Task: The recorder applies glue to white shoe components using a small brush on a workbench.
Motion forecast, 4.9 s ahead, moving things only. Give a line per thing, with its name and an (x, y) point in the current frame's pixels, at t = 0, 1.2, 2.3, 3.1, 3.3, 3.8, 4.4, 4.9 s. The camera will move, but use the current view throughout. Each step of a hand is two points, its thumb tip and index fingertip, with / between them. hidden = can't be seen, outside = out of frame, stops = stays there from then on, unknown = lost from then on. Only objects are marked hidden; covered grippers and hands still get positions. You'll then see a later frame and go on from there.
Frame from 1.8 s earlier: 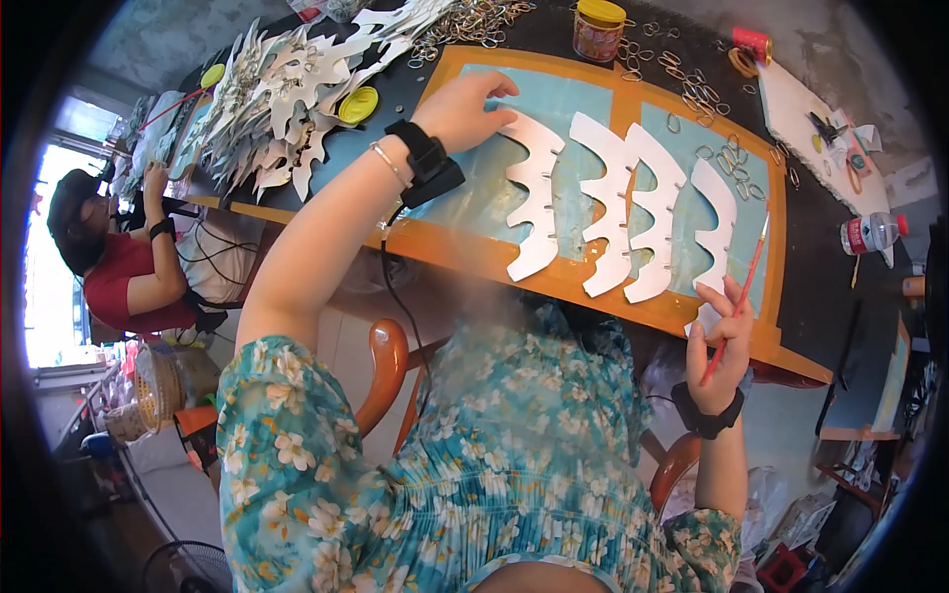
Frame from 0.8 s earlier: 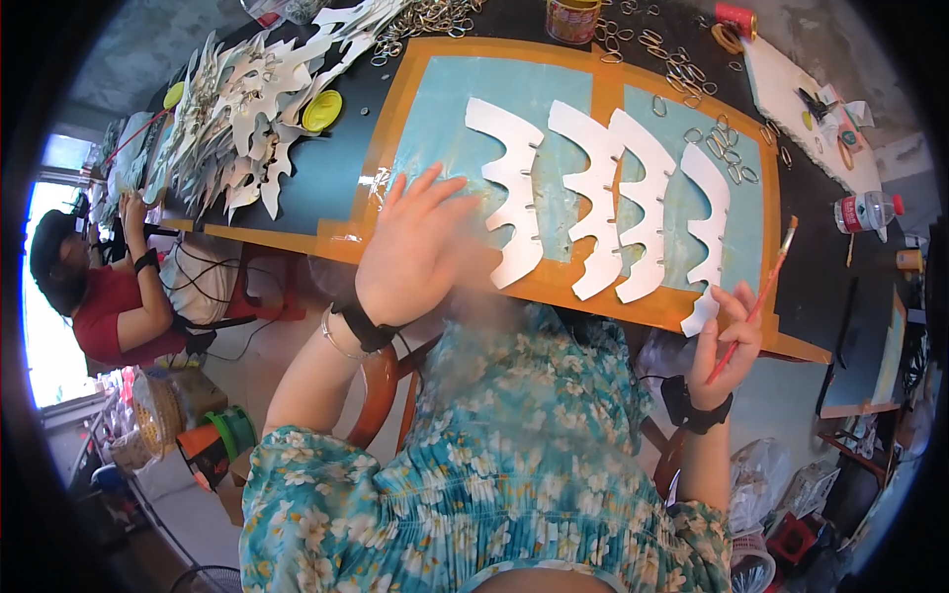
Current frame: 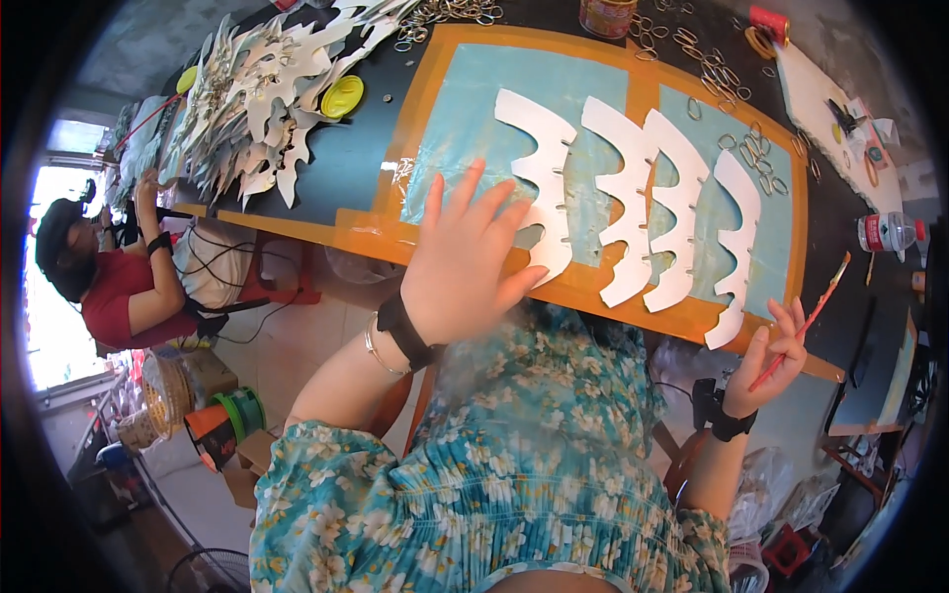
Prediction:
small red-handled brush: (802, 326) (801, 327) (796, 318) (765, 314) (713, 304) (680, 298) (761, 330) (757, 324)
white scalloped shoe component: (550, 188) (575, 196) (572, 200) (570, 192) stops
left hand: (530, 270)/(530, 208) (571, 269)/(573, 192) (544, 269)/(563, 198) (547, 327)/(575, 253) (569, 357)/(603, 289) (583, 360)/(614, 301) (592, 368)/(629, 315) (606, 368)/(650, 332)
right hand: (765, 329)/(772, 343) (760, 328)/(767, 341) (750, 322)/(762, 335) (702, 333)/(730, 345) (653, 342)/(687, 344) (618, 348)/(656, 332) (714, 342)/(727, 355) (714, 335)/(729, 345)

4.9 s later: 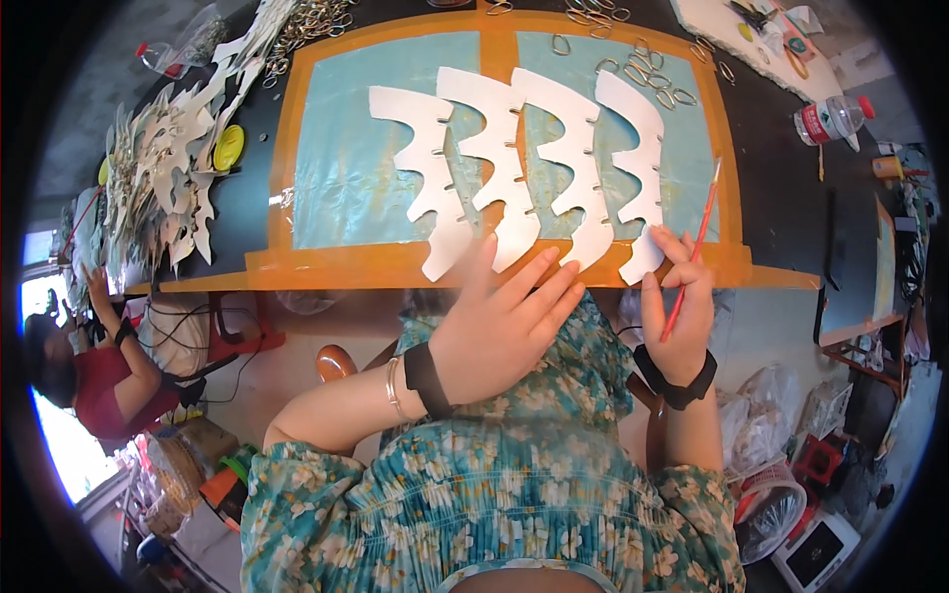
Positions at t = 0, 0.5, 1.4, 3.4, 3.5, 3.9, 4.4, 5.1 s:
small red-handled brush: (695, 252) (561, 244) (696, 217) hidden hidden hidden outside outside
white scalloped shoe component: (436, 172) (439, 171) (454, 180) (430, 161) stops
left hand: (540, 338)/(574, 289) (484, 320)/(471, 248) (442, 145)/(406, 84) (393, 28)/(388, 16) (391, 28)/(387, 15) (380, 32)/(382, 24) (396, 28)/(395, 24) (383, 33)/(387, 27)
right hand: (650, 275)/(668, 282) (534, 315)/(549, 300) (640, 264)/(669, 264) outside outside outside outside outside

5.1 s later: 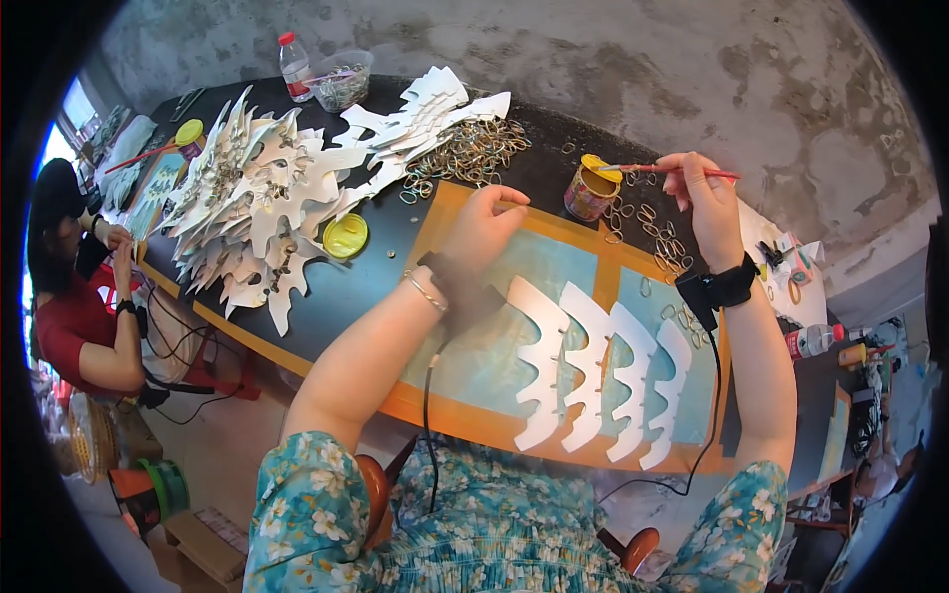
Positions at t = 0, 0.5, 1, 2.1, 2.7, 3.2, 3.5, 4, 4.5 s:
small red-handled brush: (667, 169) (666, 179) (664, 172) (672, 204) (664, 188) (658, 188) (665, 176) (666, 184) (681, 192)
right hand: (688, 155)/(659, 167) (659, 166)/(645, 179) (680, 153)/(660, 165) (678, 216)/(671, 209) (684, 173)/(668, 180) (673, 177)/(660, 179) (682, 158)/(665, 166) (684, 175)/(669, 176) (707, 186)/(689, 185)

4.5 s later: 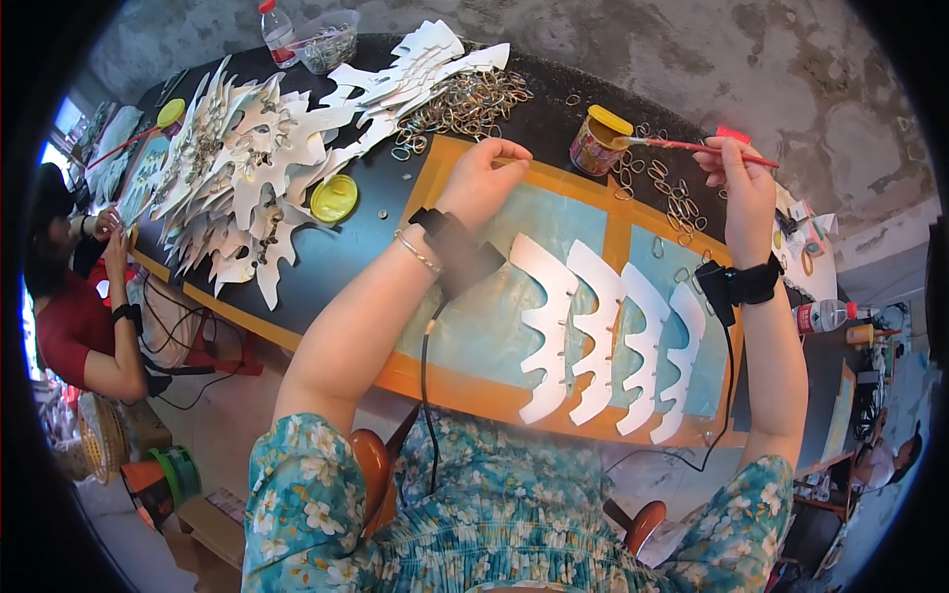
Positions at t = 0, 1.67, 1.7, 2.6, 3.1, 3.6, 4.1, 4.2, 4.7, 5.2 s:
small red-handled brush: (697, 148) (688, 173) (688, 173) (697, 183) (702, 152) (668, 182) (710, 158) (723, 172) (654, 299) (634, 317)
right hand: (725, 142)/(705, 141) (701, 194)/(696, 180) (700, 194)/(695, 180) (710, 204)/(706, 192) (712, 185)/(704, 168) (679, 203)/(677, 187) (731, 190)/(722, 168) (751, 195)/(733, 174) (677, 308)/(660, 297) (653, 329)/(640, 320)

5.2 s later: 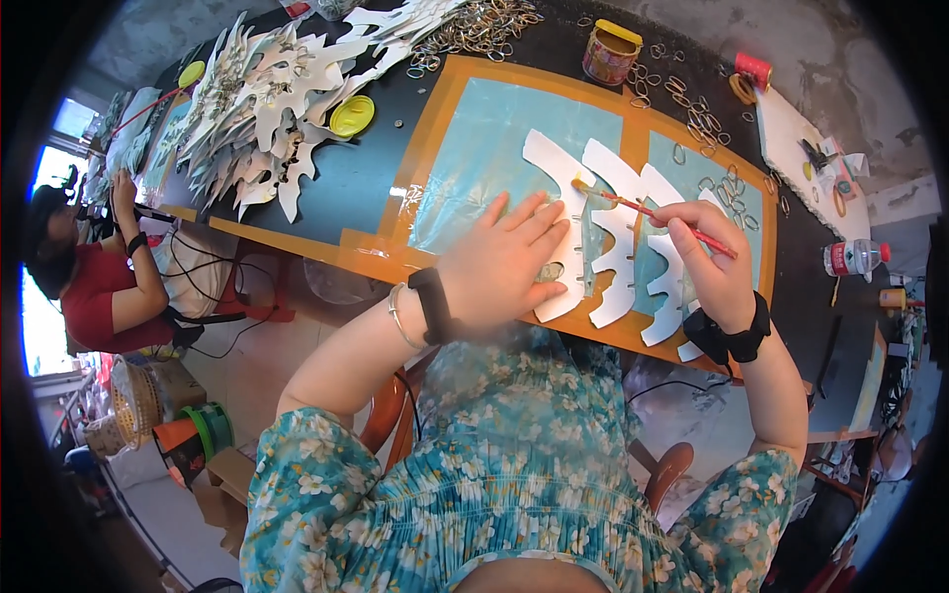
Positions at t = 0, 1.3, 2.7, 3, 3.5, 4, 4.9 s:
small red-handled brush: (654, 213) (673, 205) (658, 221) (669, 209) (675, 208) (660, 210) (660, 207)

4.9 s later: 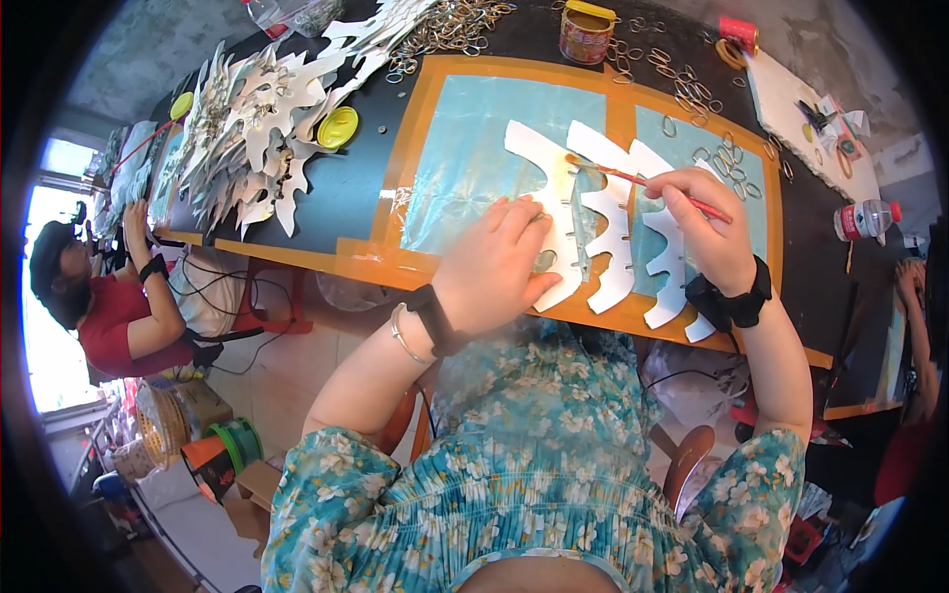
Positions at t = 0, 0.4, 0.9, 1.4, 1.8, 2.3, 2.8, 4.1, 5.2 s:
small red-handled brush: (649, 182) (647, 181) (651, 200) (651, 211) (637, 204) (656, 207) (650, 199) (630, 183) (645, 219)
right hand: (668, 195)/(652, 187) (664, 193)/(649, 185) (669, 206)/(652, 205) (673, 211)/(655, 210) (662, 211)/(642, 210) (677, 213)/(658, 212) (671, 210)/(653, 210) (652, 197)/(636, 190) (665, 225)/(647, 223)

